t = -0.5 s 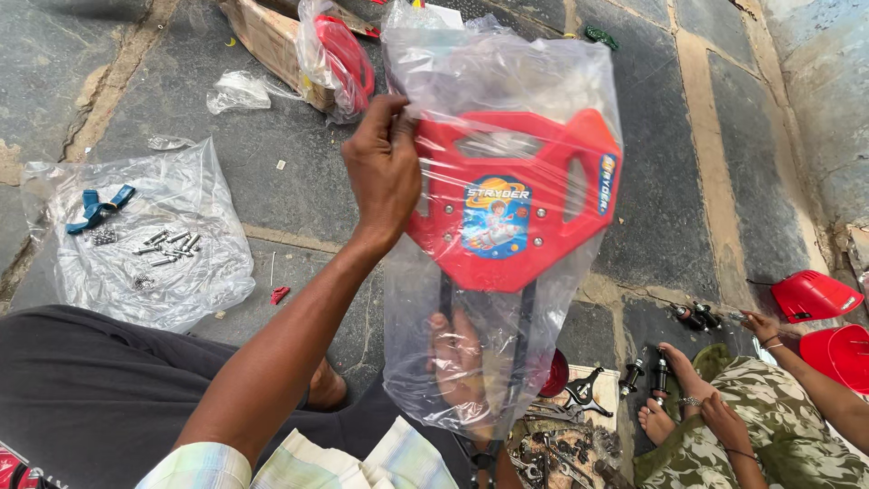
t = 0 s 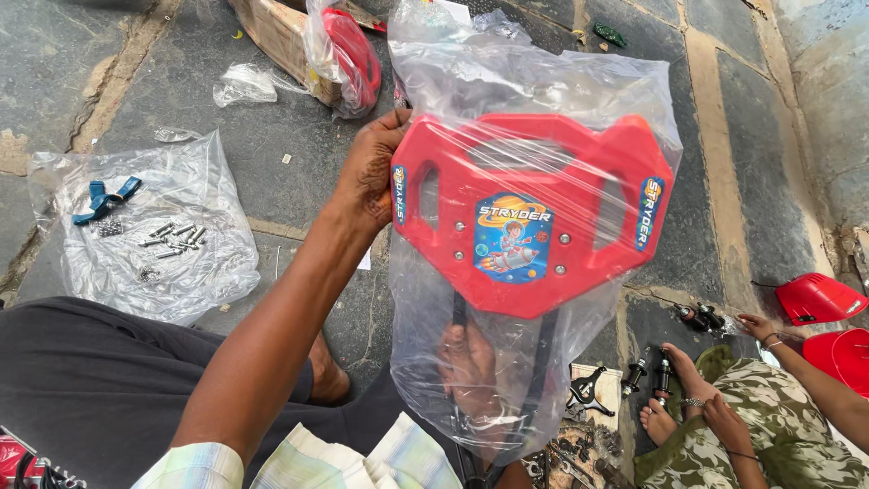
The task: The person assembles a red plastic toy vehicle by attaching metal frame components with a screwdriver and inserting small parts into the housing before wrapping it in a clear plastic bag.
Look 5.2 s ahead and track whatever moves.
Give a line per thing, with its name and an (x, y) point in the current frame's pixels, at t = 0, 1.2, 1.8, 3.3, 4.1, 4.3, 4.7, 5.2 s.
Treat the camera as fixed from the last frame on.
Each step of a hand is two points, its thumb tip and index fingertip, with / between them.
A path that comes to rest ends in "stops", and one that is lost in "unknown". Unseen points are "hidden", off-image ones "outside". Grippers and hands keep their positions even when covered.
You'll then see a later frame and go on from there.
red plastic toy backrest with black metal frame: (516, 231) (564, 154) (558, 180) (551, 193) (547, 194) (532, 194) (514, 236) (488, 163)
clear plastic bag: (513, 244) (558, 204) (557, 230) (547, 240) (531, 256) (519, 256) (508, 281) (494, 289)
left hand: (424, 118)/(428, 113) (550, 468)/(585, 336) (496, 384)/(514, 353) (418, 330)/(418, 303) (460, 267)/(463, 299) (450, 277)/(454, 308) (369, 251)/(362, 218) (561, 307)/(616, 230)
right hand: (470, 325)/(443, 327) (518, 313)/(486, 315) (547, 306)/(514, 306) (512, 308)/(480, 321) (486, 303)/(459, 318) (475, 327)/(459, 337) (533, 360)/(525, 365) (657, 358)/(635, 336)

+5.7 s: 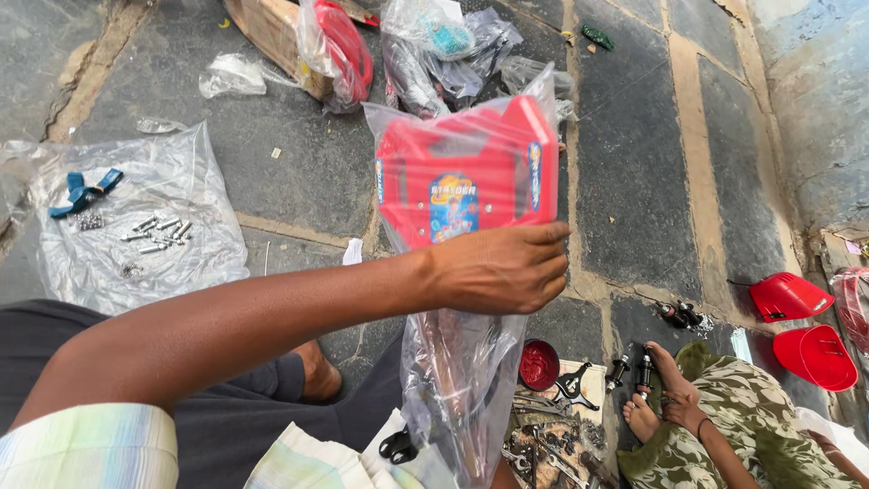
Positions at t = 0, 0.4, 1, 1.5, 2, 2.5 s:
red plastic toy backrest with black metal frame: (462, 204) (508, 211) (500, 220) (500, 228) (414, 241) (222, 201)
clear plastic bag: (466, 265) (500, 262) (496, 278) (495, 273) (422, 289) (281, 256)
left hand: (538, 292)/(531, 277) (433, 195)/(407, 198) (415, 259)/(411, 278) (431, 302)/(426, 298) (320, 294)/(320, 278) (147, 186)/(133, 187)
right hand: (654, 365)/(625, 312) (681, 402)/(637, 313) (664, 352)/(651, 339) (457, 326)/(429, 340) (400, 337)/(392, 364) (414, 379)/(393, 362)

